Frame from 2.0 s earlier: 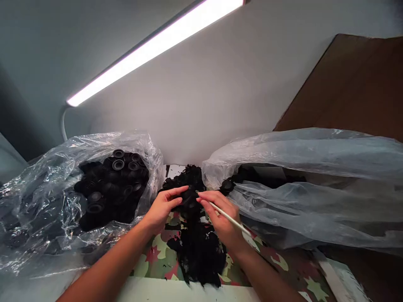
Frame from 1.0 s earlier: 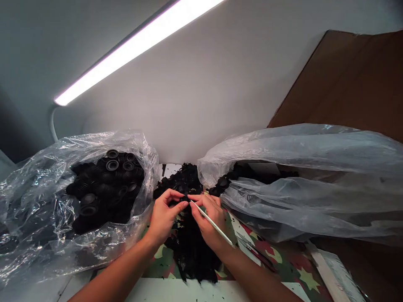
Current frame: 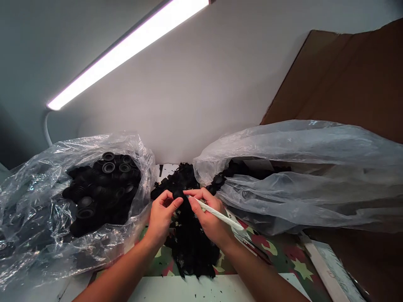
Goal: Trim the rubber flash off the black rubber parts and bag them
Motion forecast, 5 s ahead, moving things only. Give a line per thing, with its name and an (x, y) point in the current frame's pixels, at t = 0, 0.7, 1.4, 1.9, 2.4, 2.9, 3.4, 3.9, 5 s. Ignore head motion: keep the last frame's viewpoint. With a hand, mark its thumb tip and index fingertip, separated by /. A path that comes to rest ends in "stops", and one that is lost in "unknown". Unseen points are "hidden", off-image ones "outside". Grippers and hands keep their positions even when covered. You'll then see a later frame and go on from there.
white-handled trimming tool: (219, 215) (211, 201) (215, 200) (216, 208) (220, 199) (207, 225) (208, 203) (212, 223) (207, 204)
strip of black rubber parts with flash: (179, 198) (177, 195) (172, 195) (178, 202) (179, 203) (175, 200) (173, 195) (175, 197) (173, 191)
left hand: (184, 197)/(174, 205) (183, 197)/(170, 205) (165, 189)/(161, 178) (182, 208)/(179, 199) (189, 207)/(184, 198) (186, 205)/(179, 194) (179, 197)/(174, 185) (184, 198)/(175, 189) (174, 190)/(165, 184)
right hand: (191, 197)/(190, 204) (198, 193)/(198, 201) (190, 198)/(195, 207) (193, 196)/(191, 201) (192, 192)/(193, 200) (188, 204)/(182, 206) (201, 191)/(197, 196) (191, 201)/(190, 209) (199, 196)/(199, 203)

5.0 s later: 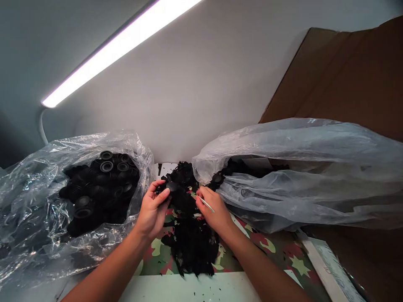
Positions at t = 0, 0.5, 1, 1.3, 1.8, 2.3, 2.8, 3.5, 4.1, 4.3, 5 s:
white-handled trimming tool: (205, 203) (213, 216) (213, 212) (208, 219) (206, 224) (206, 205) (184, 215) (213, 171) (193, 206) (213, 203) (190, 227)
strip of black rubber parts with flash: (172, 190) (171, 192) (171, 195) (171, 195) (171, 195) (168, 193) (172, 196) (187, 173) (175, 191) stops
left hand: (172, 189)/(164, 183) (174, 190)/(164, 185) (183, 199)/(167, 185) (184, 201)/(169, 186) (183, 201)/(169, 186) (174, 194)/(164, 182) (178, 195)/(172, 187) (184, 179)/(183, 173) (187, 207)/(188, 187) (180, 206)/(184, 195) (182, 203)/(185, 202)
right hand: (198, 195)/(197, 202) (188, 200)/(188, 206) (189, 198)/(189, 205) (189, 199)/(185, 203) (188, 202)/(182, 201) (196, 198)/(196, 204) (182, 204)/(182, 194) (199, 175)/(199, 171) (188, 205)/(184, 195) (197, 198)/(191, 195) (185, 208)/(187, 218)

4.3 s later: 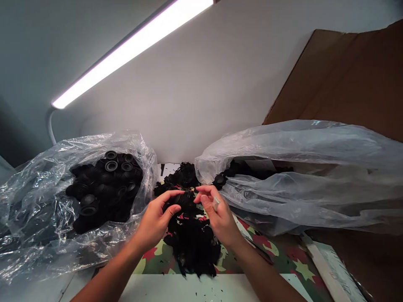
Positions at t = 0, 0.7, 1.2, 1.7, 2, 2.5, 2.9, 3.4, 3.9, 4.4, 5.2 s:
white-handled trimming tool: (215, 203) (193, 226) (185, 223) (182, 225) (169, 245) (187, 230) (185, 226) (182, 222) (188, 221) (184, 219) (205, 201)
black ribbed rubber boot: (185, 200) (183, 207) (179, 208) (176, 207) (176, 211) (170, 203) (178, 208) (180, 211) (180, 210) (184, 210) (173, 204)
left hand: (183, 205)/(187, 194) (185, 202)/(187, 202) (181, 203)/(178, 207) (181, 201)/(180, 205) (186, 200)/(177, 208) (178, 195)/(173, 202) (183, 203)/(181, 209) (184, 208)/(185, 213) (187, 206)/(185, 213) (188, 209)/(189, 215) (182, 198)/(179, 204)
right hand: (199, 197)/(194, 195) (188, 207)/(189, 217) (185, 207)/(188, 214) (182, 208)/(188, 224) (184, 211)/(186, 227) (188, 211)/(188, 225) (190, 208)/(183, 207) (193, 206)/(188, 214) (192, 206)/(185, 206) (193, 205)/(189, 209) (193, 199)/(192, 212)

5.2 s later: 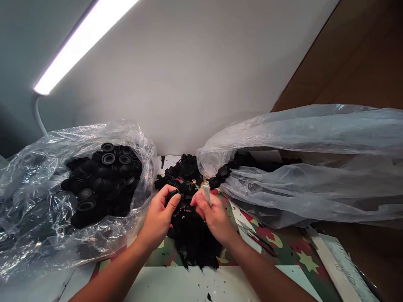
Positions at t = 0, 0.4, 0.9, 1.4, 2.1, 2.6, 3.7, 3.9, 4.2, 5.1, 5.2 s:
white-handled trimming tool: (207, 195) (207, 194) (211, 192) (190, 226) (180, 213) (181, 223) (201, 202) (198, 211) (187, 220) (208, 196) (208, 196)
black ribbed rubber boot: (173, 199) (180, 201) (182, 200) (184, 197) (176, 200) (174, 204) (178, 197) (179, 202) (177, 203) (184, 195) (185, 195)
left hand: (182, 192)/(179, 198) (181, 191)/(182, 200) (181, 191)/(188, 198) (186, 197)/(184, 188) (178, 207)/(184, 195) (179, 209)/(181, 208) (173, 196)/(176, 192) (181, 197)/(179, 200) (181, 199)/(181, 202) (180, 196)/(179, 185) (183, 198)/(181, 186)
right hand: (194, 193)/(193, 207) (187, 198)/(192, 215) (187, 199)/(192, 210) (185, 208)/(185, 220) (182, 200)/(182, 199) (188, 206)/(188, 214) (191, 196)/(186, 198) (189, 199)/(183, 198) (189, 201)/(182, 203) (196, 193)/(198, 210) (194, 191)/(197, 209)

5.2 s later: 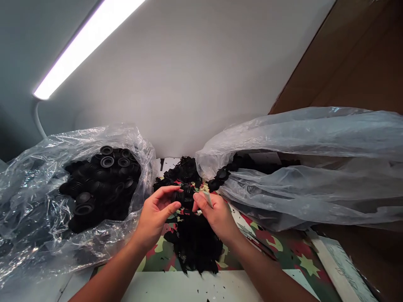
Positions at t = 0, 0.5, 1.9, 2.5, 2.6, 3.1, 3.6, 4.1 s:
white-handled trimming tool: (207, 199) (210, 194) (229, 244) (218, 249) (218, 249) (237, 220) (229, 243) (226, 247)
left hand: (182, 202)/(180, 189) (184, 205)/(181, 193) (180, 202)/(176, 194) (184, 206)/(176, 195) (185, 207)/(177, 196) (180, 206)/(173, 196) (179, 201)/(175, 193) (182, 205)/(178, 196)
right hand: (193, 194)/(196, 212) (190, 197)/(190, 206) (194, 212)/(191, 211) (191, 212)/(187, 219) (191, 211)/(186, 219) (208, 195)/(208, 201) (195, 211)/(194, 218) (192, 214)/(192, 221)

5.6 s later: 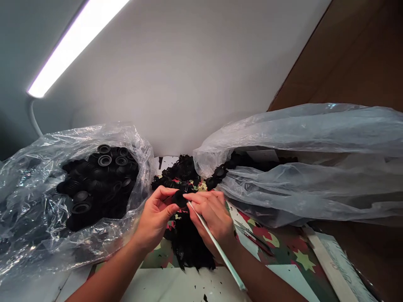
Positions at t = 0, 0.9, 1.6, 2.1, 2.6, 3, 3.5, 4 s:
white-handled trimming tool: (215, 243) (229, 204) (247, 200) (248, 206) (226, 225) (235, 233) (191, 243) (198, 260)
black ribbed rubber boot: hidden hidden (199, 204) (190, 197) (179, 200) (183, 203) (178, 206) (176, 215)
left hand: (179, 205)/(175, 196) (121, 160)/(123, 153) (206, 211)/(203, 206) (197, 199)/(194, 186) (180, 202)/(178, 192) (181, 205)/(179, 196) (179, 209)/(186, 198) (182, 221)/(185, 218)
right hand: (190, 205)/(184, 212) (199, 193)/(201, 199) (215, 180)/(216, 188) (215, 182)/(214, 191) (194, 203)/(192, 210) (206, 197)/(194, 199) (181, 207)/(188, 215) (181, 215)/(190, 229)

